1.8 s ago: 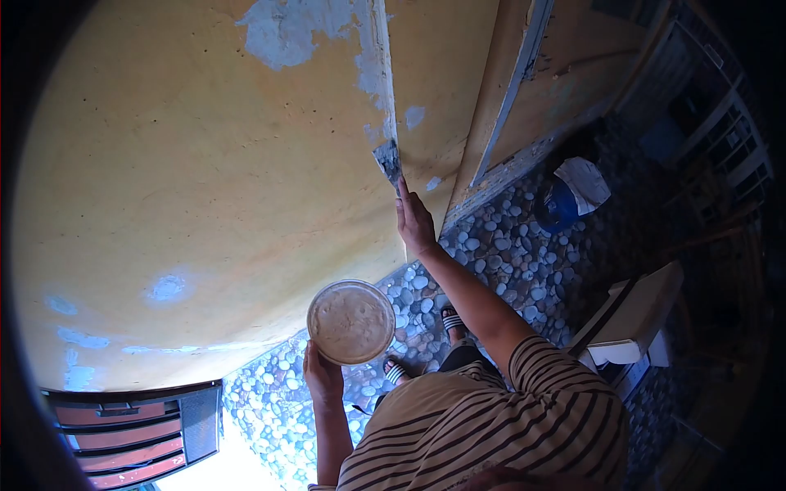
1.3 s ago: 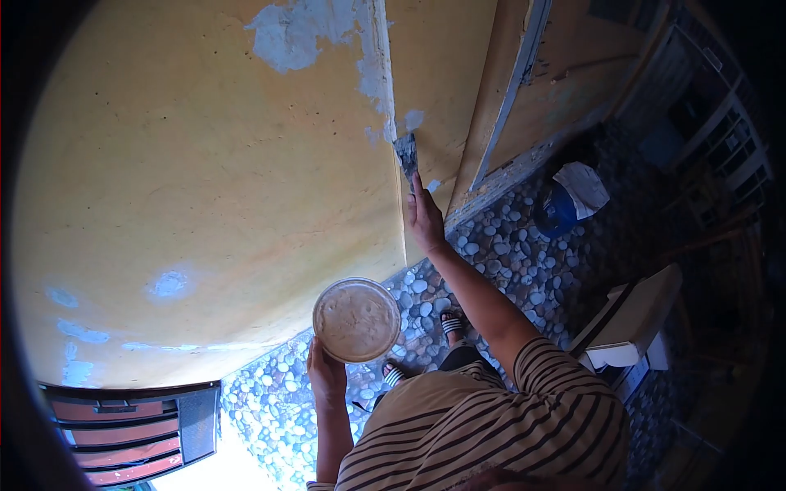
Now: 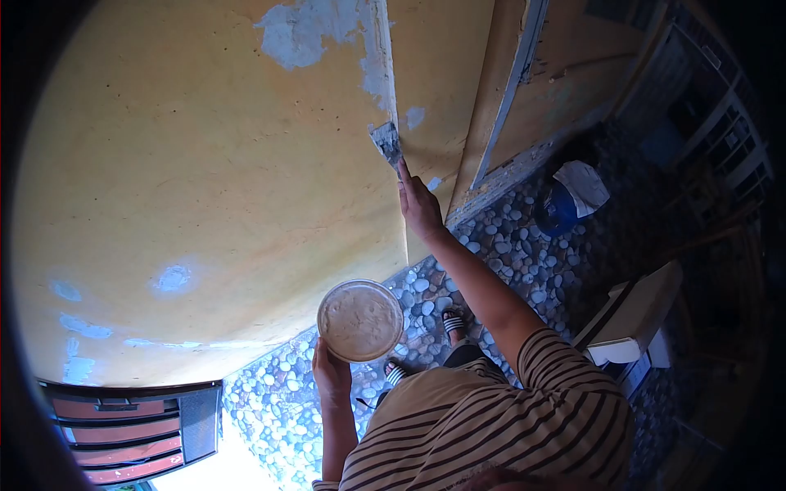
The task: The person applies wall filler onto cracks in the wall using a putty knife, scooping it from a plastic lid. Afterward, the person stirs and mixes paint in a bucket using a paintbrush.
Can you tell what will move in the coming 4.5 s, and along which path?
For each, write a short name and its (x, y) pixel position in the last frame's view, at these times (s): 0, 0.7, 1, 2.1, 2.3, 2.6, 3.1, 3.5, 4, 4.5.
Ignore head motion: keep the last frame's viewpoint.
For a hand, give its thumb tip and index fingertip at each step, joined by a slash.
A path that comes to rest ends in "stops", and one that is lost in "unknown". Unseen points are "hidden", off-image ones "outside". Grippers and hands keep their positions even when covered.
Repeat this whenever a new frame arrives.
putty knife with black handle: (394, 157) (400, 187) (403, 168) (411, 159) (412, 160) (413, 163) (411, 160) (417, 179) (418, 211) (416, 318)
right hand: (402, 191)/(406, 162) (410, 217)/(409, 188) (424, 200)/(416, 171) (431, 189)/(426, 159) (430, 190)/(426, 161) (429, 195)/(425, 166) (426, 201)/(424, 171) (432, 209)/(430, 183) (438, 233)/(432, 213) (440, 325)/(430, 311)

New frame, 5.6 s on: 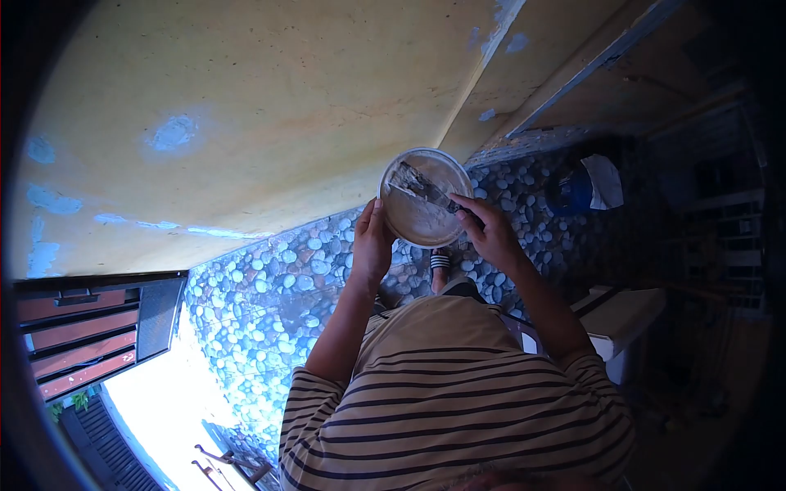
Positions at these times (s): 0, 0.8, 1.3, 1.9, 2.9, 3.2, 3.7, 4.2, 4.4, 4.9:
round plastic lid with filler: (425, 198) (439, 174) (432, 179) (426, 181) (418, 190) (417, 192) (416, 193) (415, 195) (411, 197) (409, 201)
putty knife with black handle: (437, 196) (506, 112) (511, 92) (524, 83) (527, 70) (508, 94) (496, 103) (502, 78) (486, 88) (496, 79)
left hand: (377, 202)/(394, 195) (391, 184)/(406, 178) (387, 190)/(401, 186) (386, 195)/(395, 188) (372, 202)/(387, 195) (370, 203)/(385, 194) (368, 204)/(383, 198) (368, 207)/(382, 201) (364, 208)/(379, 203) (370, 213)/(377, 207)
right hand: (461, 214)/(454, 196) (519, 138)/(511, 133) (525, 106)/(519, 105) (535, 104)/(527, 94) (532, 98)/(524, 88) (512, 119)/(505, 111) (491, 128)/(493, 116) (495, 114)/(510, 90) (478, 121)/(493, 94) (488, 117)/(503, 89)

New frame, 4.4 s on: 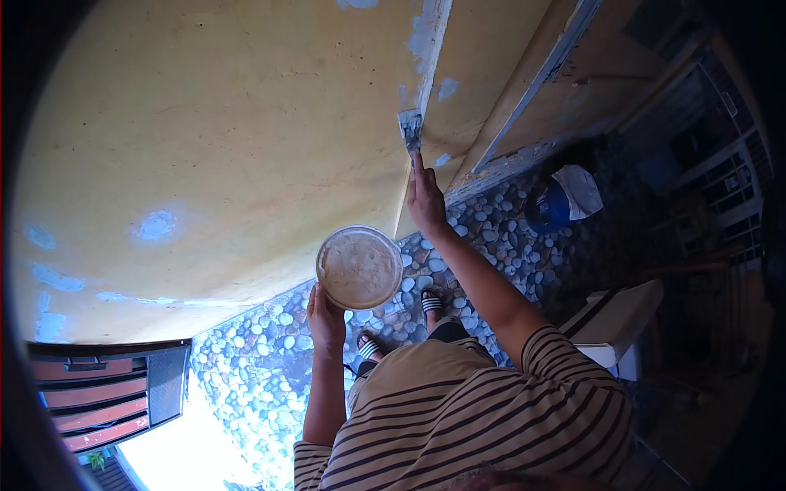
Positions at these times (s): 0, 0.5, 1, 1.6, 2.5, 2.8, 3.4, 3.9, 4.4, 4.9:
putty knife with black handle: (414, 145) (419, 135) (413, 162) (432, 121) outside (447, 83) hidden hidden (446, 116) (426, 87)
right hand: (413, 179)/(421, 150) (420, 174)/(427, 144) (419, 196)/(421, 167) (439, 166)/(443, 133) (485, 50)/(493, 15) (455, 132)/(458, 95) unknown

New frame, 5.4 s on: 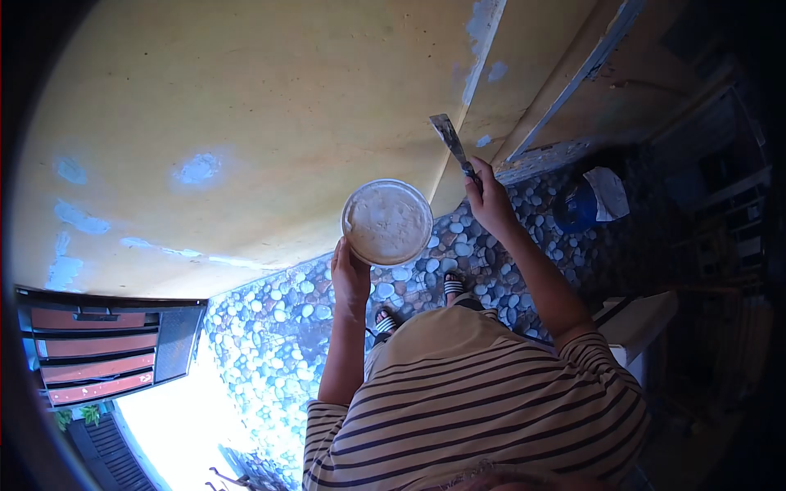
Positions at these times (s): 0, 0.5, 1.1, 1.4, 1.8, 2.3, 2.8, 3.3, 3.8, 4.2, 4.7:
round plastic lid with filler: (387, 222) (384, 222) (358, 247) (353, 258) (346, 266) (350, 267) (358, 275) (370, 279) (382, 281) (384, 276) (384, 267)
putty knife with black handle: (458, 152) (421, 232) (373, 253) (358, 274) (384, 268) (388, 257) (400, 242) (395, 230) (394, 234) (400, 232) (397, 243)
left hand: (345, 241)/(356, 229) (340, 239)/(354, 231) (322, 264)/(336, 256) (319, 274)/(331, 263) (306, 283)/(318, 272) (303, 277)/(317, 269) (305, 275)/(322, 268) (321, 268)/(339, 263) (336, 265)/(352, 261) (337, 261)/(354, 257) (335, 252)/(353, 249)
right hand: (468, 182)/(471, 160) (442, 253)/(441, 231) (392, 271)/(394, 252) (376, 286)/(377, 270) (409, 281)/(408, 266) (413, 268)/(410, 250) (427, 243)/(418, 230) (423, 222)/(410, 212) (416, 226)/(403, 217) (426, 220)/(413, 213) (425, 231)/(409, 225)

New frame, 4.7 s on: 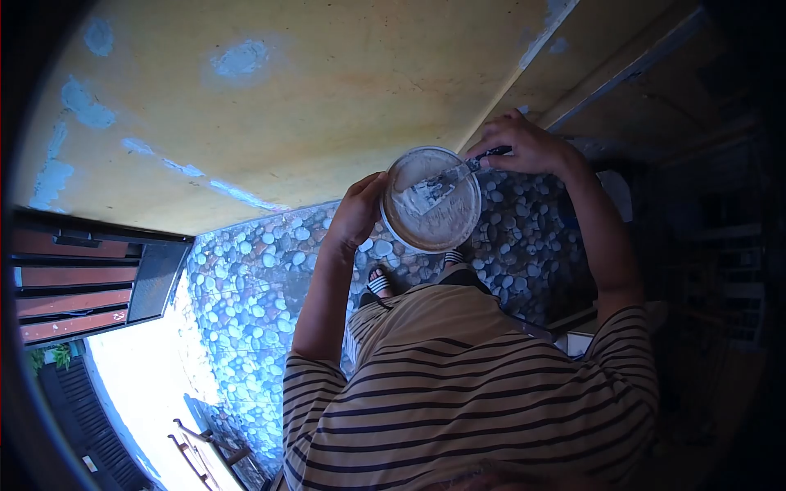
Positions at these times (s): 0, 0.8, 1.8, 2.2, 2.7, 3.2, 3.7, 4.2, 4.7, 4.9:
round plastic lid with filler: (431, 199) (430, 190) (425, 185) (426, 183) (423, 183) (418, 184) (414, 181) stops
putty knife with black handle: (457, 173) (469, 166) (495, 151) (507, 154) (499, 167) (498, 170) (494, 180) (473, 202) (476, 204) (474, 209)
left hand: (383, 173)/(399, 175) (377, 172)/(394, 171) (371, 168)/(388, 166) (371, 168)/(388, 165) (368, 171)/(384, 168) (363, 175)/(379, 171) (363, 179)/(379, 175) (370, 194)/(376, 187) (363, 192)/(376, 188) (380, 196)/(380, 189)
right hand: (489, 166)/(473, 157) (502, 164)/(488, 150) (523, 149)/(512, 136) (536, 153)/(524, 139) (531, 166)/(520, 153) (529, 171)/(515, 157) (523, 186)/(512, 172) (499, 210)/(492, 197) (501, 213)/(495, 199) (496, 223)/(488, 206)

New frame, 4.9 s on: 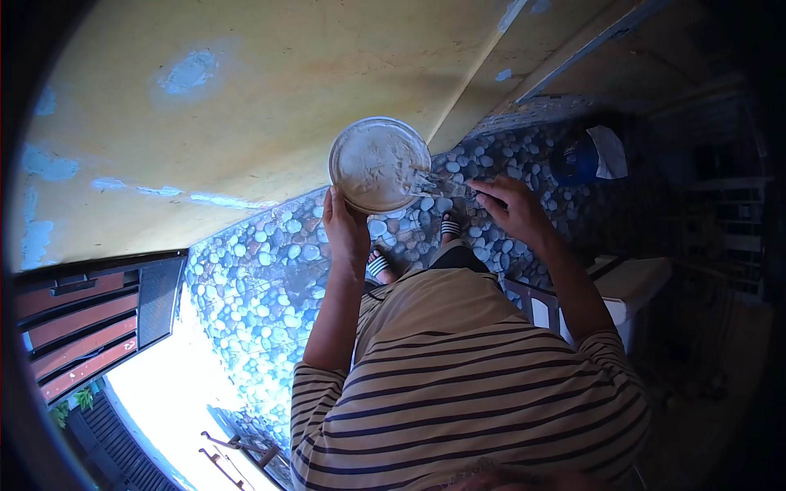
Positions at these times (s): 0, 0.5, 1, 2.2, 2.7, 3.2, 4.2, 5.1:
round plastic lid with filler: (379, 166) (403, 160) (499, 156) (587, 157) (564, 160) (531, 152) (465, 163) (464, 165)
putty knife with black handle: (456, 189) (446, 192) (510, 181) (593, 169) (574, 167) (545, 155) (512, 136) (509, 132)
left hand: (352, 190)/(351, 182) (358, 174)/(372, 170) (478, 170)/(474, 163) (579, 172)/(576, 159) (555, 174)/(550, 163) (520, 160)/(518, 153) (447, 168)/(452, 162) (445, 174)/(448, 168)
right hand: (481, 201)/(471, 184) (472, 207)/(467, 189) (530, 198)/(528, 181) (602, 185)/(602, 172) (583, 184)/(584, 171) (553, 172)/(555, 162) (518, 146)/(520, 141) (514, 137)/(516, 134)

